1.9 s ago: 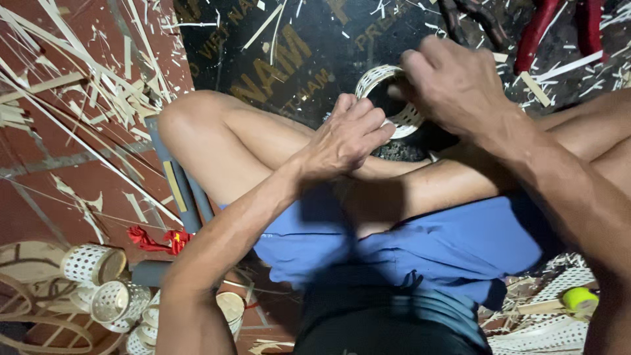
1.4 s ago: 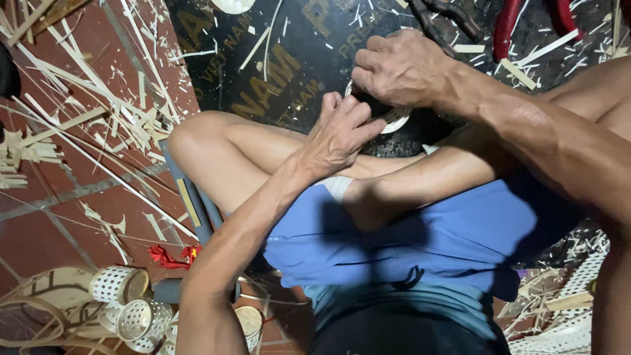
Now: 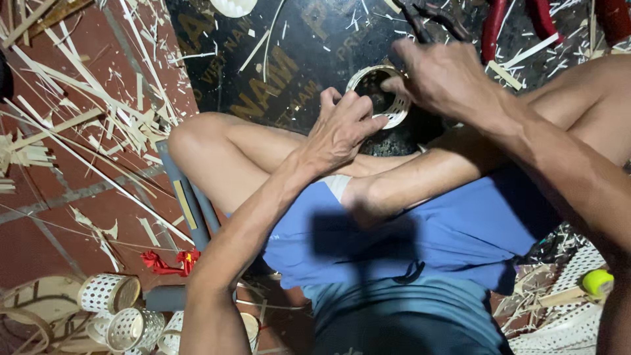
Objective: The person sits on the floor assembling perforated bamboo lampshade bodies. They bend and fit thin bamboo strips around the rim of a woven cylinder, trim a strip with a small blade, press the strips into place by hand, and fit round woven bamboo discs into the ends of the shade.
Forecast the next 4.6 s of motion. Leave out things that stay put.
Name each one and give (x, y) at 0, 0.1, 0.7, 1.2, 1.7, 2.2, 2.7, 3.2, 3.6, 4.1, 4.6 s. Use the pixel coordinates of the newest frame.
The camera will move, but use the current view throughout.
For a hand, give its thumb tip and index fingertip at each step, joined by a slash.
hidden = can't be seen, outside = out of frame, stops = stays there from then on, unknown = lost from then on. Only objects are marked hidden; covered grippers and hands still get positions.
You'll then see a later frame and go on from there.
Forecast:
left hand: (362, 128)/(385, 122) (364, 129)/(386, 123) (366, 129)/(377, 122) (372, 138)/(373, 124) (374, 129)/(366, 124) (371, 127)/(367, 120) (370, 128)/(368, 121) (375, 132)/(367, 121) (372, 129)/(369, 123) (353, 117)/(359, 108) (345, 112)/(355, 99)
right hand: (393, 83)/(408, 67) (398, 83)/(406, 70) (414, 125)/(408, 121) (403, 129)/(402, 119) (405, 129)/(410, 121) (409, 126)/(406, 121) (403, 129)/(410, 119) (402, 128)/(409, 118) (397, 123)/(386, 111) (406, 130)/(389, 120) (406, 126)/(387, 119)

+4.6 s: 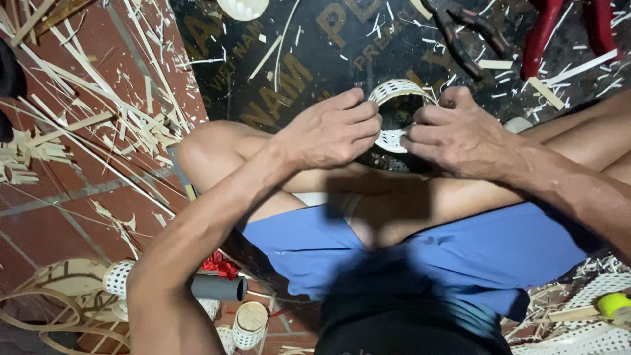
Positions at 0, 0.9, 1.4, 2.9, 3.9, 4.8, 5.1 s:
perforated woven bamboo cylinder: (401, 114) (380, 107) (378, 113) (383, 136) (367, 116) (370, 122) (370, 123)
round woven bamboo disc: hidden hidden hidden hidden outside (369, 122) (369, 123)
left hand: (359, 143)/(370, 130) (395, 153)/(390, 137) (355, 101)/(353, 81) (368, 119)/(363, 120) (327, 119)/(327, 103) (334, 123)/(337, 104) (334, 125)/(338, 105)
right hand: (426, 152)/(405, 142) (407, 108)/(417, 98) (376, 93)/(393, 89) (382, 113)/(385, 105) outside (399, 124)/(399, 116) (398, 126)/(399, 123)

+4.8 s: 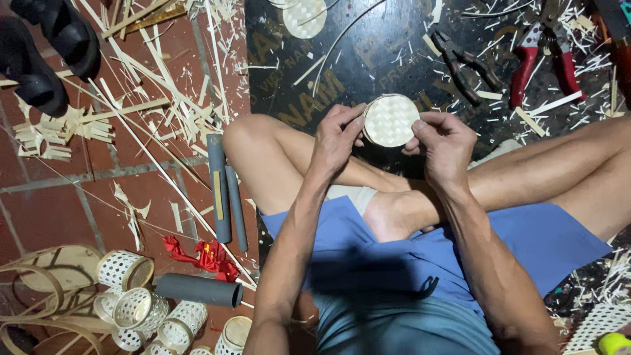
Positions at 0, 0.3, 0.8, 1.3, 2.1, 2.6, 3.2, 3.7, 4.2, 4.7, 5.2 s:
round woven bamboo disc: (391, 120) (391, 120) (391, 126) (381, 126) (389, 137) (392, 133) (408, 130) (471, 156) (470, 195) (463, 205) (456, 202)
large black scissors: hidden hidden hidden hidden hidden hidden hidden hidden (599, 240) (519, 207) (504, 203)
left hand: (362, 118)/(366, 105) (362, 120)/(366, 106) (362, 118)/(365, 108) (377, 124)/(381, 106) (386, 129)/(390, 115) (391, 123)/(394, 104) (408, 120)/(410, 99) (471, 146)/(479, 126) (477, 189)/(489, 174) (470, 201)/(478, 194) (456, 198)/(467, 185)
right hand: (416, 121)/(416, 117) (415, 123)/(417, 121) (419, 125)/(418, 132) (414, 138)/(411, 143) (423, 125)/(417, 124) (573, 52)/(588, 50) outside (535, 291)/(581, 286) (572, 258)/(605, 230) (517, 236)/(542, 186) (526, 233)/(516, 194)

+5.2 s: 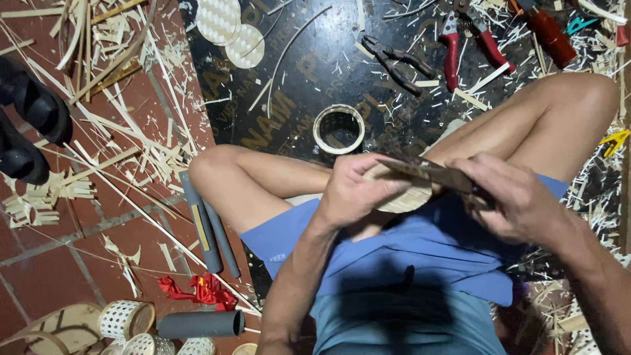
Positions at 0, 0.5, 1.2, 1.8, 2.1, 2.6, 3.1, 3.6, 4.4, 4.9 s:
round woven bamboo disc: (399, 187) (356, 144) (331, 124) (336, 135) (346, 132) (335, 139) (336, 143) (330, 142) stops
large black scissors: (449, 178) (415, 77) (381, 92) (385, 85) stops
left hand: (398, 183)/(406, 169) (341, 146)/(353, 125) (300, 127)/(324, 117) (320, 139)/(317, 122) (321, 136)/(322, 118) (311, 146)/(311, 138) (317, 154)/(314, 141) (311, 155)/(308, 142) (318, 152)/(314, 139) (316, 150)/(312, 140)
right hand: (476, 203)/(456, 168) (428, 109)/(414, 74) (395, 111)/(389, 75) (399, 96)/(401, 72) (361, 124)/(362, 128) (359, 137)/(356, 136) (359, 138)/(361, 140) (350, 136)/(354, 136) (359, 133)/(362, 132) (351, 134)/(354, 132)

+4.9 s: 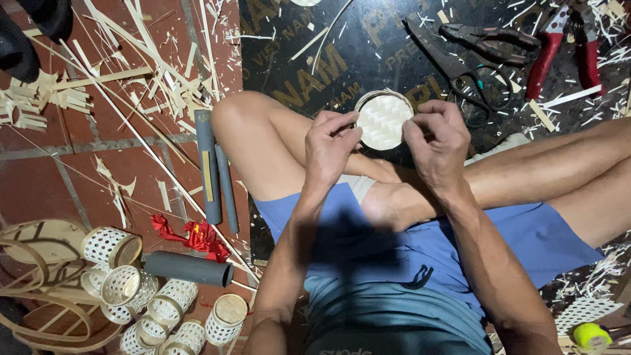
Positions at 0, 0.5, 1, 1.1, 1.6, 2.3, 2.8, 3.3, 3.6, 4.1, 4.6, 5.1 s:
perforated woven bamboo cylinder: (383, 117) (381, 109) (383, 109) (383, 110) (382, 106) (394, 93) (398, 93) (399, 92) (400, 91) (392, 105) (400, 91) (399, 92)
round woven bamboo disc: (383, 121) (383, 114) (384, 112) (385, 112) (383, 107) (393, 94) (394, 95) (397, 93) (397, 93) (391, 106) (398, 94) (396, 97)
left hand: (360, 129)/(358, 116) (364, 132)/(357, 113) (367, 133)/(358, 114) (364, 134)/(356, 114) (359, 124)/(355, 104) (371, 107)/(361, 80) (382, 106)/(370, 76) (379, 107)/(370, 74) (382, 99)/(371, 75) (384, 91)/(375, 71) (393, 76)/(388, 57) (398, 80)/(388, 54)
right hand: (409, 124)/(412, 121) (402, 123)/(413, 106) (395, 124)/(413, 93) (392, 126)/(412, 94) (399, 116)/(409, 92) (395, 103)/(414, 84) (396, 102)/(418, 79) (411, 91)/(416, 76) (420, 84)/(416, 69) (413, 85)/(417, 65) (413, 68)/(407, 60) (410, 75)/(402, 58)

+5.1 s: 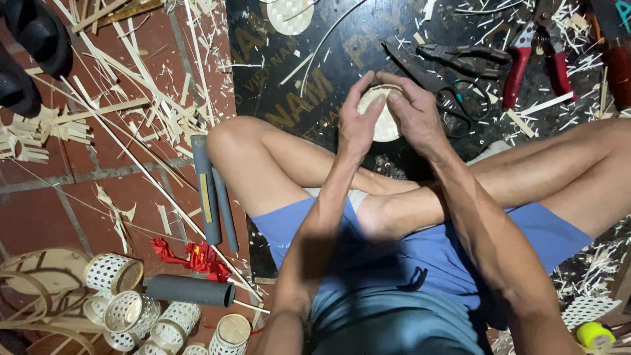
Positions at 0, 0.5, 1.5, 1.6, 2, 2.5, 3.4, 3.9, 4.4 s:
left hand: (382, 98)/(371, 75) (380, 93)/(378, 75) (375, 94)/(366, 70) (374, 91)/(370, 65) (368, 94)/(367, 72) (372, 92)/(370, 71) (374, 94)/(377, 77) (363, 105)/(360, 90) (359, 107)/(356, 90)
right hand: (393, 94)/(384, 78) (395, 90)/(390, 76) (400, 94)/(403, 72) (396, 95)/(397, 75) (395, 90)/(391, 77) (393, 89)/(389, 74) (390, 89)/(386, 81) (407, 84)/(393, 79) (419, 81)/(403, 75)

